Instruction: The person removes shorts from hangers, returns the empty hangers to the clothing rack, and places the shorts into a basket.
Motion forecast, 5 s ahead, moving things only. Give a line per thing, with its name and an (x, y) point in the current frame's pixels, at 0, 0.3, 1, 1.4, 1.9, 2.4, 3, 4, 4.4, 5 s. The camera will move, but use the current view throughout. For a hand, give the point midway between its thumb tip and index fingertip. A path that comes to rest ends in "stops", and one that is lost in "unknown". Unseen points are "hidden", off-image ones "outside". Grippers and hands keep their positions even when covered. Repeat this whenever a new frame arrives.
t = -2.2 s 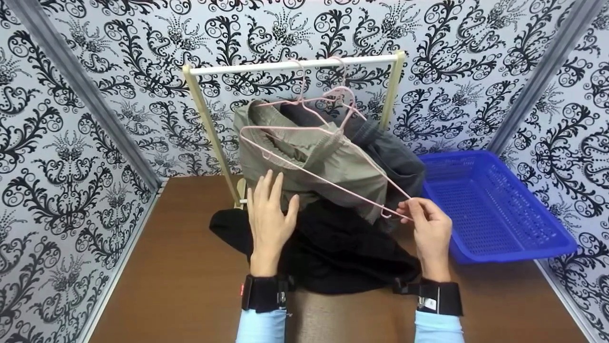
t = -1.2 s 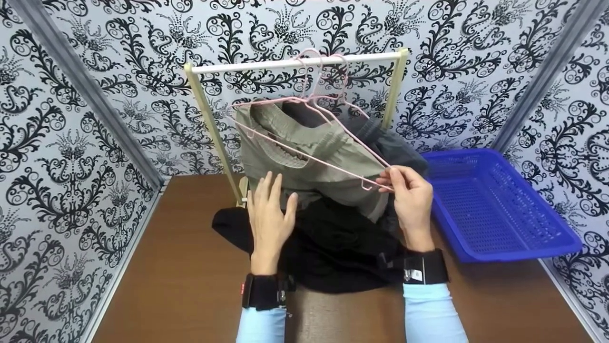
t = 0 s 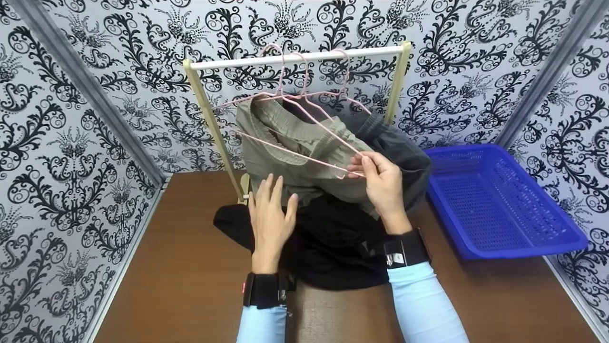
black shorts: (328, 243) (328, 243) (328, 243) (328, 243) (328, 243) (328, 243) (328, 243) (328, 246) (330, 247) (343, 246)
left hand: (290, 188) (290, 189) (295, 196) (299, 202) (301, 208) (300, 211) stops
right hand: (361, 160) (356, 159) (356, 175) (360, 200) (353, 223) (344, 236) (334, 250) (343, 250) (354, 247) (382, 236)

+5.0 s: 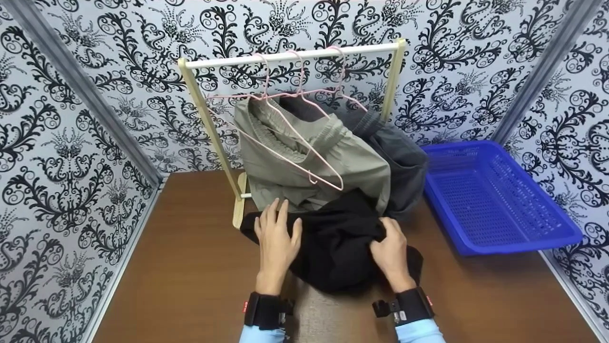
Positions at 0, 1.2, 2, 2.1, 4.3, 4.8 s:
black shorts: (340, 243) (374, 235) (397, 229) (400, 227) hidden hidden
left hand: (295, 213) (300, 213) (321, 218) (324, 219) (355, 226) (356, 226)
right hand: (380, 233) (428, 222) (448, 212) (452, 210) unknown

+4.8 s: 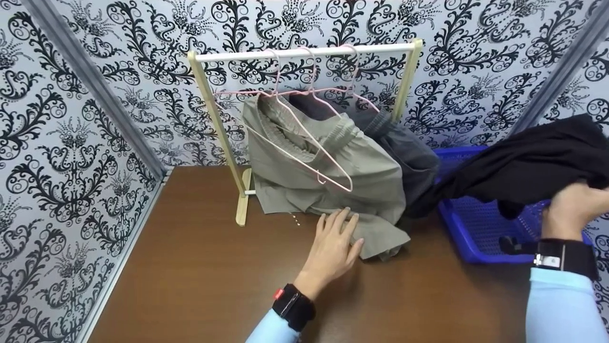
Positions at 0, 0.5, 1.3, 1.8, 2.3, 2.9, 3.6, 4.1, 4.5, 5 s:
black shorts: hidden (536, 162) (488, 199) (479, 207) (481, 208) (483, 210) (491, 215) stops
left hand: (361, 229) (359, 229) (358, 232) (357, 232) (357, 233) (354, 229) (345, 222) (341, 215) (337, 211) (330, 206)

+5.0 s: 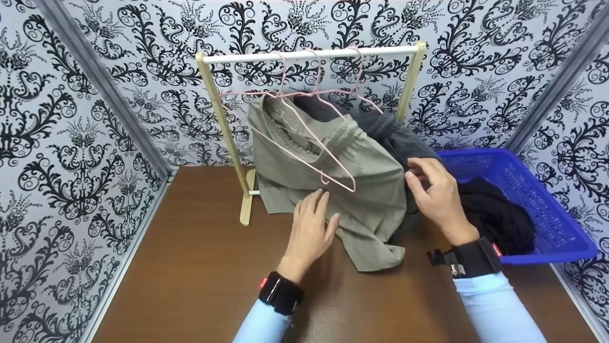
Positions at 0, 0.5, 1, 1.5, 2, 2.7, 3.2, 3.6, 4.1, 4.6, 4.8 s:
pink hanger: (320, 111) (320, 111) (320, 111) (319, 112) (318, 112) (318, 112) (320, 111) (326, 109) (331, 108) (338, 110) (340, 113)
left hand: (333, 206) (331, 204) (328, 202) (327, 201) (325, 200) (322, 200) stops
right hand: (411, 169) (401, 166) (388, 161) (382, 164) (376, 158) (380, 156) (384, 156) (389, 156) (394, 157) (399, 161) (401, 165)

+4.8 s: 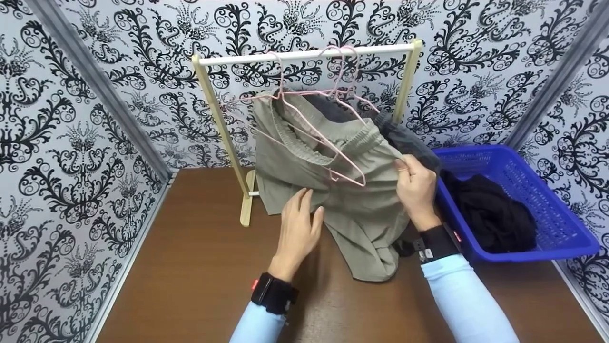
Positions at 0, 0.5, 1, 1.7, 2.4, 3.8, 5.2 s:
khaki shorts: (336, 180) (338, 186) (339, 190) (340, 196) (340, 202) (343, 223) (340, 235)
pink hanger: (337, 112) (340, 122) (342, 131) (341, 145) (344, 158) (339, 191) (332, 215)
left hand: (317, 201) (317, 202) (315, 202) (313, 202) (311, 202) (298, 203) (283, 207)
right hand: (399, 163) (402, 173) (404, 181) (406, 195) (409, 209) (414, 237) (410, 253)

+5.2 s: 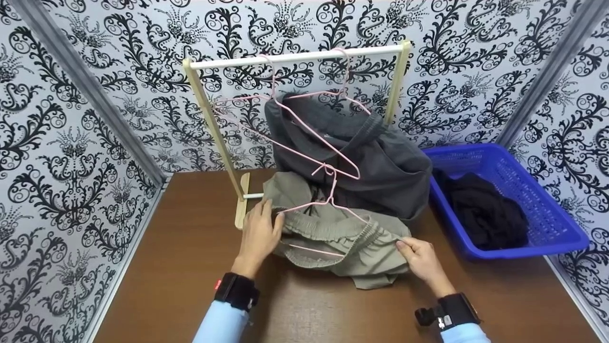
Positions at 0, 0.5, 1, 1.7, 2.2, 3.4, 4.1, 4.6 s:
khaki shorts: (335, 236) (333, 238) (330, 238) (328, 237) (323, 232) (330, 235) stops
pink hanger: (326, 216) (325, 221) (322, 224) (322, 223) (330, 219) (344, 224) stops
left hand: (278, 209) (276, 216) (276, 226) (275, 225) (280, 214) (288, 216) (282, 220) (281, 220)

